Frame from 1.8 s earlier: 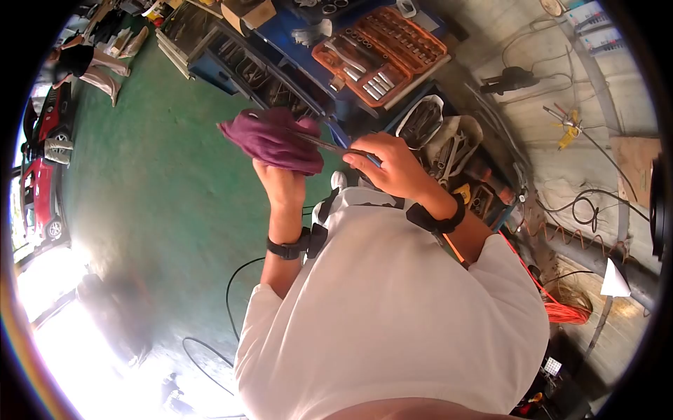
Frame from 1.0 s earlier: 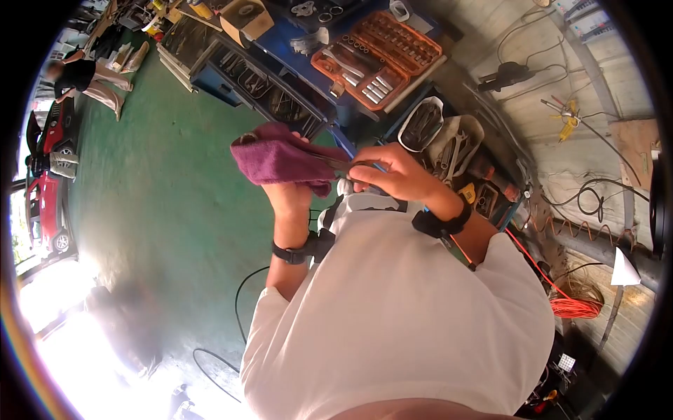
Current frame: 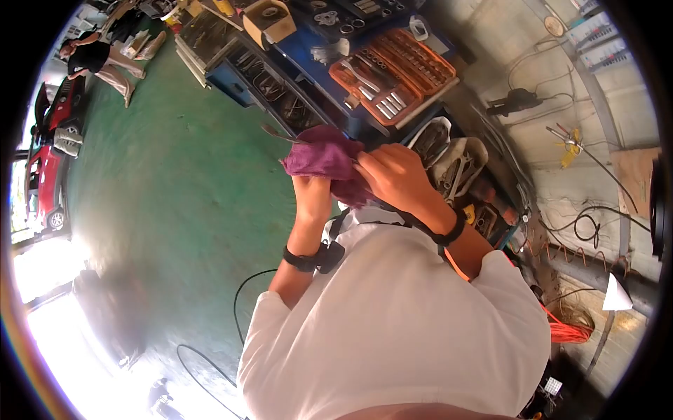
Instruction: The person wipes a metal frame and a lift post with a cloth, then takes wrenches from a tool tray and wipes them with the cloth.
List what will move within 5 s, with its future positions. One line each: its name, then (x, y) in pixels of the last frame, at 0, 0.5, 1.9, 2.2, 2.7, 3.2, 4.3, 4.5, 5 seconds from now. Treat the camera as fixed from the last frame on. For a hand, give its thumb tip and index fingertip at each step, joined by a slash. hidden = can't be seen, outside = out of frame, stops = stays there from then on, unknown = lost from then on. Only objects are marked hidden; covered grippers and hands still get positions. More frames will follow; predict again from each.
purple cloth: (324, 161) (315, 162) (314, 188) (318, 194) (359, 223) (346, 298) (298, 346) (317, 337) (346, 310)
slim combination wrench: (328, 155) (310, 152) (318, 184) (320, 189) (359, 219) (352, 282) (337, 366) (346, 349) (348, 300)
left hand: (327, 155)/(325, 138) (326, 167)/(332, 158) (341, 195)/(340, 182) (341, 203)/(336, 182) (383, 227)/(373, 211) (361, 292)/(352, 285) (270, 365)/(268, 355) (289, 345)/(292, 333) (352, 307)/(345, 294)
right hand: (361, 167)/(366, 161) (347, 179)/(343, 187) (319, 169)/(338, 181) (317, 177)/(339, 187) (356, 210)/(375, 213) (330, 273)/(358, 260) (369, 373)/(378, 347) (385, 361)/(397, 334) (359, 310)/(351, 295)

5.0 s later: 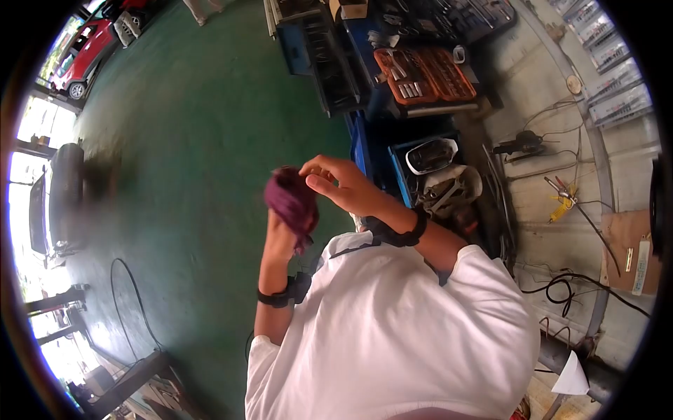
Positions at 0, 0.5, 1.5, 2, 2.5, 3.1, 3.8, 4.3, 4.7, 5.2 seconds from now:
purple cloth: (291, 203) (309, 208) (361, 155) (320, 180) (374, 153) (368, 131) (349, 136) (366, 136) (372, 133) (389, 135)
slim combination wrench: (300, 184) (312, 186) (404, 136) (485, 142) (449, 164) hidden hidden hidden hidden hidden
left hand: (299, 200)/(299, 187) (316, 213)/(316, 185) (367, 168)/(365, 167) (325, 177)/(326, 170) (375, 156)/(376, 145) (371, 136)/(375, 130) (351, 139)/(353, 135) (367, 144)/(369, 142) (372, 141)/(375, 140) (384, 141)/(390, 140)
right hand: (306, 184)/(305, 178) (310, 193)/(309, 185) (419, 117)/(411, 126) (509, 120)/(500, 131) (446, 159)/(438, 173) (443, 150)/(435, 160) (439, 148)/(441, 152) (440, 150)/(439, 156) (445, 147)/(446, 155) (454, 149)/(459, 154)

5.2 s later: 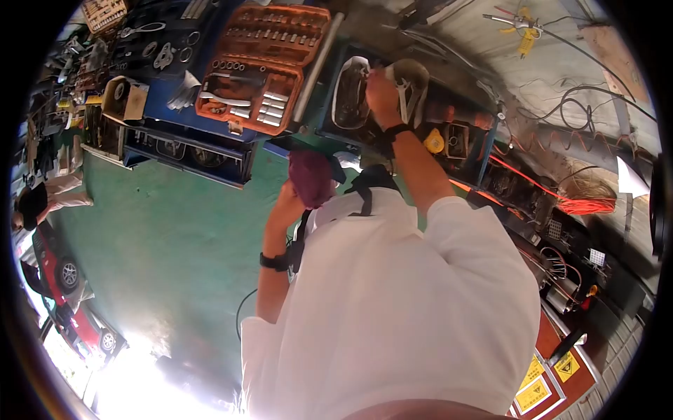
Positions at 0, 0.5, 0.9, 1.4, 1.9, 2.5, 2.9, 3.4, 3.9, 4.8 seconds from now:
purple cloth: (311, 176) (322, 147) (327, 163) (310, 181) (301, 177) (303, 185) (299, 214) (264, 208) (250, 203) (233, 202)
large open-end wrench: (372, 84) (366, 120) (356, 127) (350, 143) (322, 134) (292, 145) (265, 152) (266, 128) (245, 192) (268, 209)
left hand: (316, 189)/(317, 178) (317, 155)/(321, 137) (329, 173)/(336, 157) (320, 189)/(321, 171) (314, 195)/(317, 179) (310, 195)/(313, 178) (300, 222)/(303, 208) (268, 215)/(265, 194) (261, 193)/(250, 176) (235, 199)/(223, 179)
right hand: (367, 75)/(375, 71) (393, 83)/(377, 94) (362, 97)/(352, 107) (370, 107)/(356, 115) (305, 168)/(305, 150) (289, 173)/(300, 160) (272, 195)/(277, 185) (271, 156)/(276, 151) (273, 182)/(269, 198) (301, 215)/(271, 182)

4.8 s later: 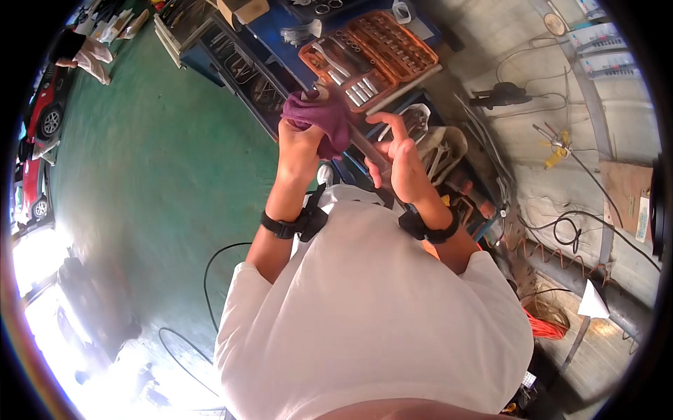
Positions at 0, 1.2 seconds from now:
purple cloth: (321, 118) (348, 177)
large open-end wrench: (355, 136) (346, 166)
left hand: (329, 115)/(327, 97) (362, 185)/(360, 170)
right hand: (408, 140)/(369, 122) (397, 155)/(366, 151)

